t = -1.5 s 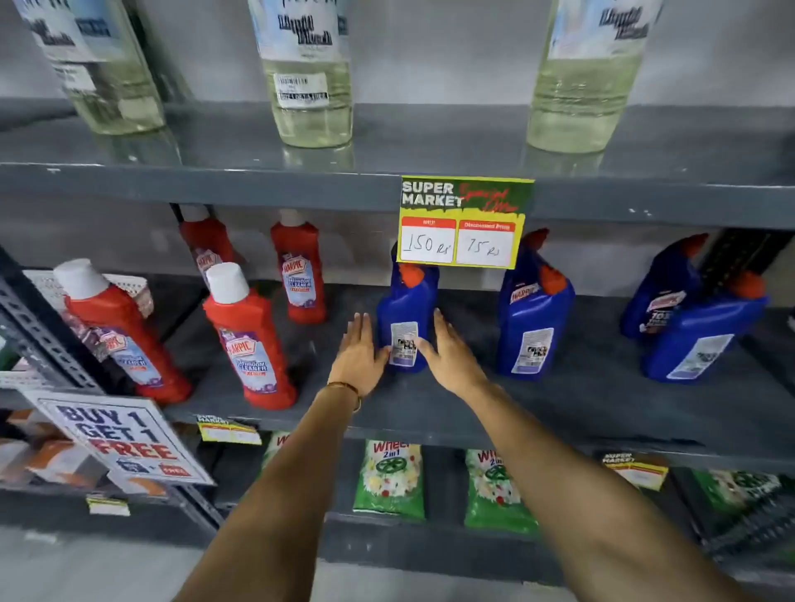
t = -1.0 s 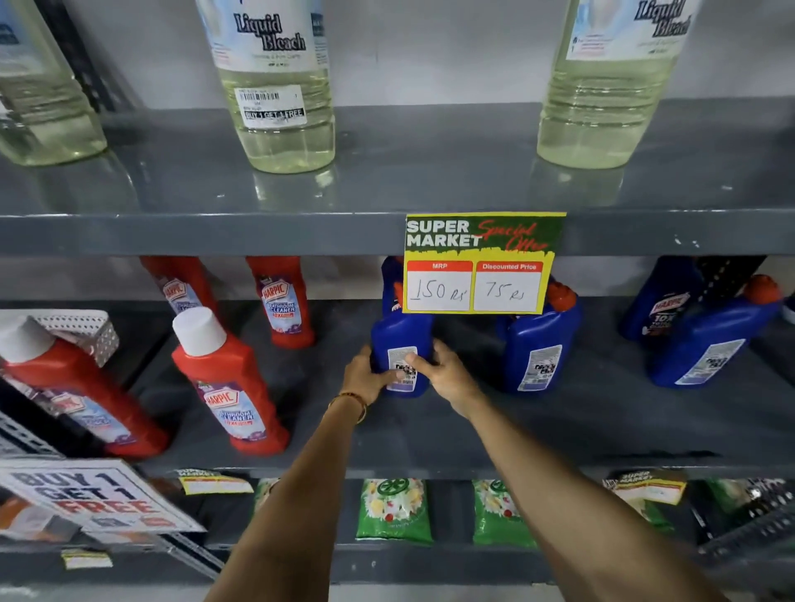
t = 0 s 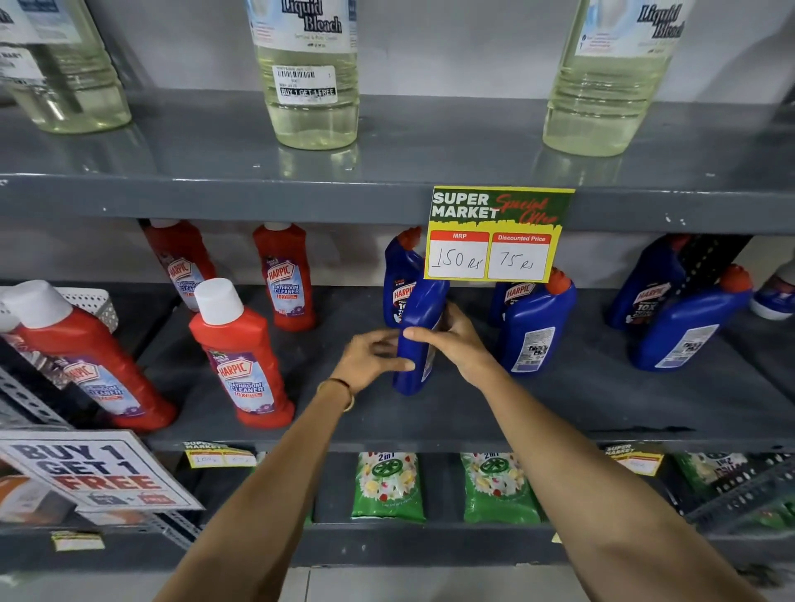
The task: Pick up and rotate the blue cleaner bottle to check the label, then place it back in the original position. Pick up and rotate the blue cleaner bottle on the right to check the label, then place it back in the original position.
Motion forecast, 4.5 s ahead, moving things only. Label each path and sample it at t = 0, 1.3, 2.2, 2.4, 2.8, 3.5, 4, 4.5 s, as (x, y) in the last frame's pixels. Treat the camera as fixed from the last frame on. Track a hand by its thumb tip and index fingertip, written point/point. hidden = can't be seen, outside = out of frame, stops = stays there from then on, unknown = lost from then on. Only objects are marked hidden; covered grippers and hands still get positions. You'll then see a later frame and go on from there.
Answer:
blue Harpic cleaner bottle: (535, 326) (535, 326) (535, 326) (535, 326) (531, 325) (557, 310) (562, 315) (540, 328)
left hand: (415, 367)/(408, 335) (411, 365)/(383, 351) (492, 381)/(459, 362) (515, 364)/(475, 341) (528, 363)/(503, 341) (550, 363)/(532, 332) (576, 364)/(543, 332) (546, 368)/(512, 351)
right hand: (404, 333)/(418, 303) (412, 342)/(415, 308) (532, 367)/(541, 368) (543, 347)/(544, 343) (536, 338)/(537, 326) (552, 331)/(548, 298) (570, 331)/(557, 298) (555, 339)/(544, 302)

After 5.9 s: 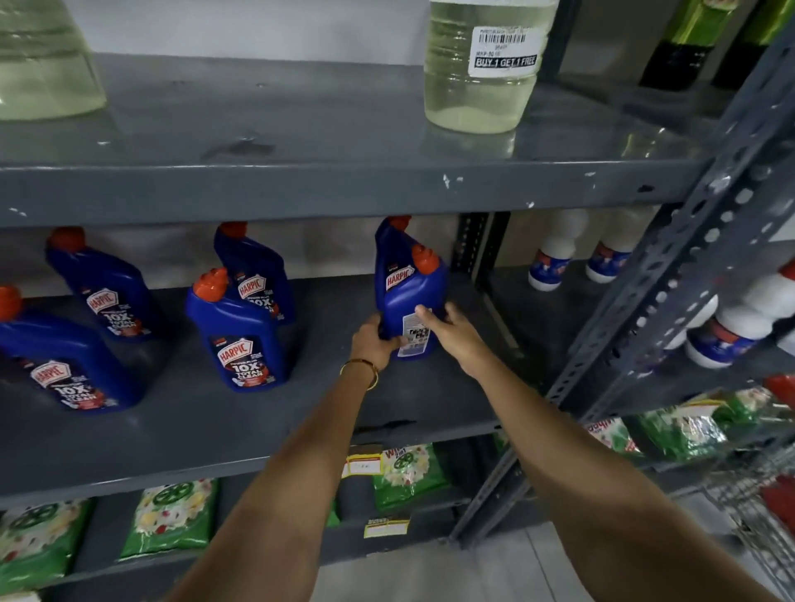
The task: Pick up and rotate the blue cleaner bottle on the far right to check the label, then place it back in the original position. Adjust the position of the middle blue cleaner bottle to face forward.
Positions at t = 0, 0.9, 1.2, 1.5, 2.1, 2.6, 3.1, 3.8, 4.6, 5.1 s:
blue Harpic cleaner bottle: (414, 307) (424, 308) (424, 309) (409, 307) (407, 309) (406, 312) (422, 349) (426, 363) stops
left hand: (408, 340)/(392, 318) (429, 369)/(425, 325) (447, 359)/(429, 322) (425, 344)/(386, 322) (398, 335)/(391, 333) (398, 338)/(388, 338) (410, 380)/(394, 373) (415, 393)/(399, 385) (224, 395)/(222, 387) (229, 368)/(223, 354)
right hand: (416, 308)/(426, 300) (413, 324)/(408, 283) (423, 321)/(410, 285) (423, 324)/(416, 283) (417, 342)/(416, 328) (417, 339)/(416, 329) (431, 380)/(428, 366) (438, 396)/(434, 376) (327, 411)/(359, 406) (260, 368)/(283, 349)

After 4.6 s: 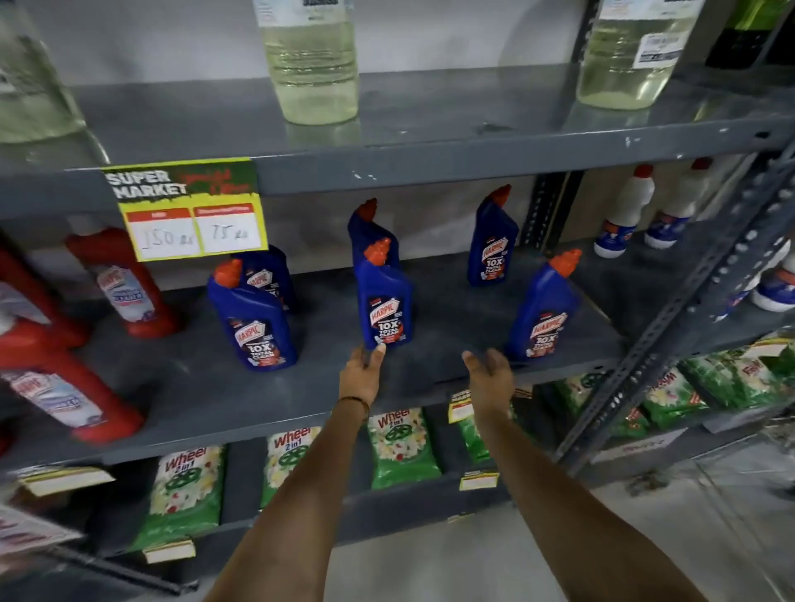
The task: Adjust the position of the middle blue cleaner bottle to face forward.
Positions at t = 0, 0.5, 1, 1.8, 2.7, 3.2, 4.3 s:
blue Harpic cleaner bottle: (251, 320) (251, 320) (251, 320) (251, 320) (251, 320) (252, 318) (245, 358)
blue Harpic cleaner bottle: (384, 300) (383, 298) (387, 311) (398, 335) stops
left hand: (381, 345)/(367, 344) (373, 327)/(359, 319) (383, 345)/(372, 335) (393, 373)/(377, 356) (261, 381)/(246, 364) (250, 353)/(245, 339) (246, 395)/(238, 382)
right hand: (465, 354)/(483, 352) (396, 326)/(406, 313) (400, 349)/(404, 330) (413, 375)/(417, 359) (334, 384)/(363, 381) (271, 349)/(284, 340) (270, 392)/(283, 378)

